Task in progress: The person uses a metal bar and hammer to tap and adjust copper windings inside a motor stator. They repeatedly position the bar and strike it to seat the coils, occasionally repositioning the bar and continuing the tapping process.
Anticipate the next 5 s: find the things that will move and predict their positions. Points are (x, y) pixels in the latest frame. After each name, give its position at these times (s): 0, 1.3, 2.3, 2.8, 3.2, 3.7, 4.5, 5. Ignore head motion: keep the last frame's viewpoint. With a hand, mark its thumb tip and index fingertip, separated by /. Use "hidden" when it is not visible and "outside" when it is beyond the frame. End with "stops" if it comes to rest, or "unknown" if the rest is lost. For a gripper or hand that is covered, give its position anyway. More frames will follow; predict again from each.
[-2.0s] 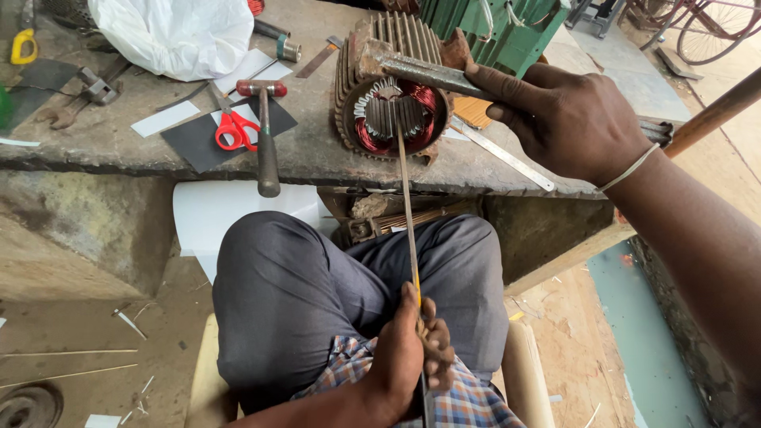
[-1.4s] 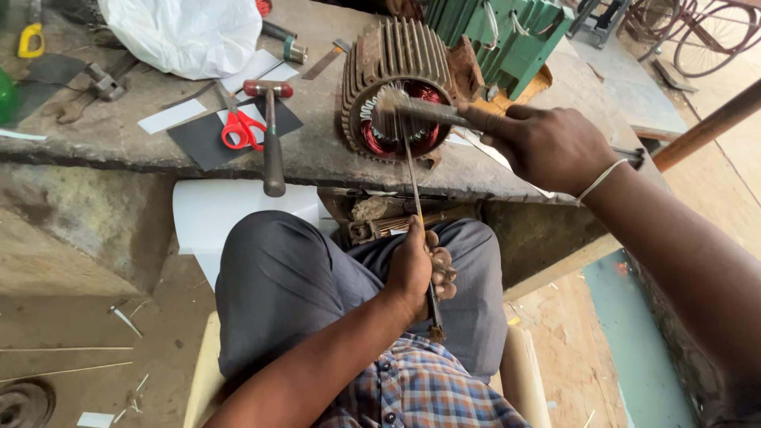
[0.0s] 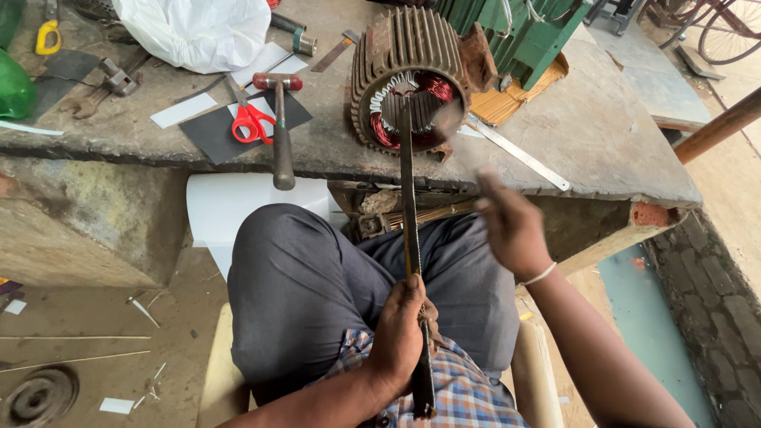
long flat metal bar with yellow edge: (414, 256) (417, 246) hidden hidden (393, 217) (390, 256) (373, 234) (374, 231)
round metal rod with flared head: (482, 184) (480, 184) (128, 267) (351, 180) (443, 200) (433, 192) (416, 199) (420, 199)
left hand: (412, 277)/(424, 303) (410, 259)/(426, 287) (248, 276)/(268, 294) (299, 237)/(309, 258) (388, 214)/(403, 243) (383, 289)/(387, 313) (377, 264)/(384, 274) (375, 255)/(384, 267)
right hand: (481, 201)/(487, 168) (480, 206)/(488, 173) (192, 291)/(154, 248) (371, 228)/(353, 182) (447, 218)/(447, 185) (429, 210)/(437, 179) (414, 209)/(424, 181) (417, 210)/(428, 178)

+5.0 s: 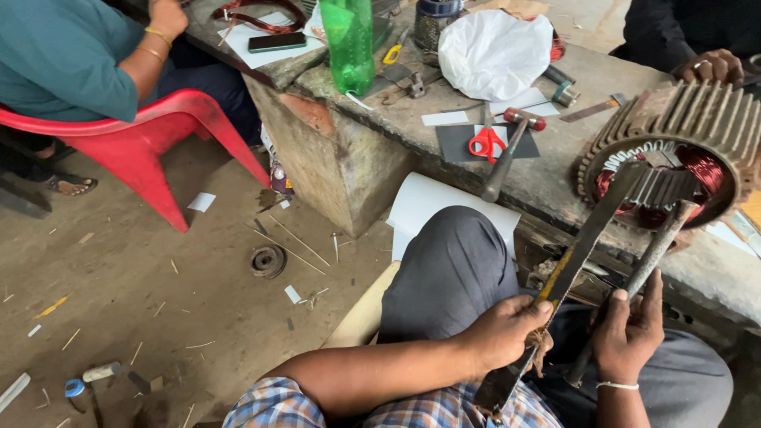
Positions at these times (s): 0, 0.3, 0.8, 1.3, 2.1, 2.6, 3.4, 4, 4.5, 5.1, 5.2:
long flat metal bar with yellow edge: (558, 285) (559, 285) (559, 303) (549, 307) (573, 274) (555, 284) (543, 305) (549, 278) (543, 280) (529, 287) (529, 289)
round metal rod with flared head: (631, 288) (648, 289) (642, 301) (654, 305) (618, 291) (616, 290) (620, 297) (646, 301) (611, 297) (639, 300) (641, 302)
left hand: (546, 306)/(549, 324) (545, 311)/(548, 329) (541, 320)/(542, 341) (533, 323)/(533, 345) (555, 282)/(557, 308) (536, 302)/(534, 322) (523, 318)/(521, 336) (536, 293)/(530, 312) (527, 293)/(522, 311) (507, 308)/(506, 328) (505, 310)/(502, 332)
right hand: (620, 296)/(655, 272) (630, 298)/(669, 278) (628, 305)/(664, 286) (642, 312)/(684, 293) (620, 306)/(649, 282) (613, 301)/(642, 277) (611, 305)/(642, 281) (634, 308)/(675, 288) (605, 300)/(637, 276) (628, 308)/(669, 287) (629, 309)/(670, 289)

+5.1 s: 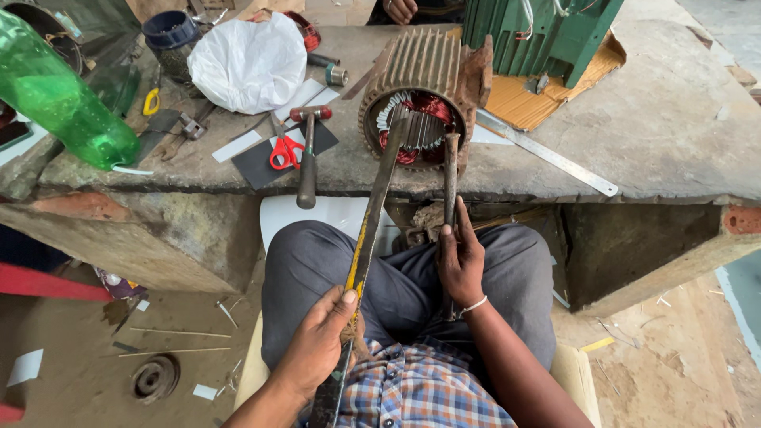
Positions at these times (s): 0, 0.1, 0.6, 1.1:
right hand: (446, 230)/(461, 199) (447, 231)/(463, 199) (433, 235)/(445, 203) (443, 232)/(459, 202)

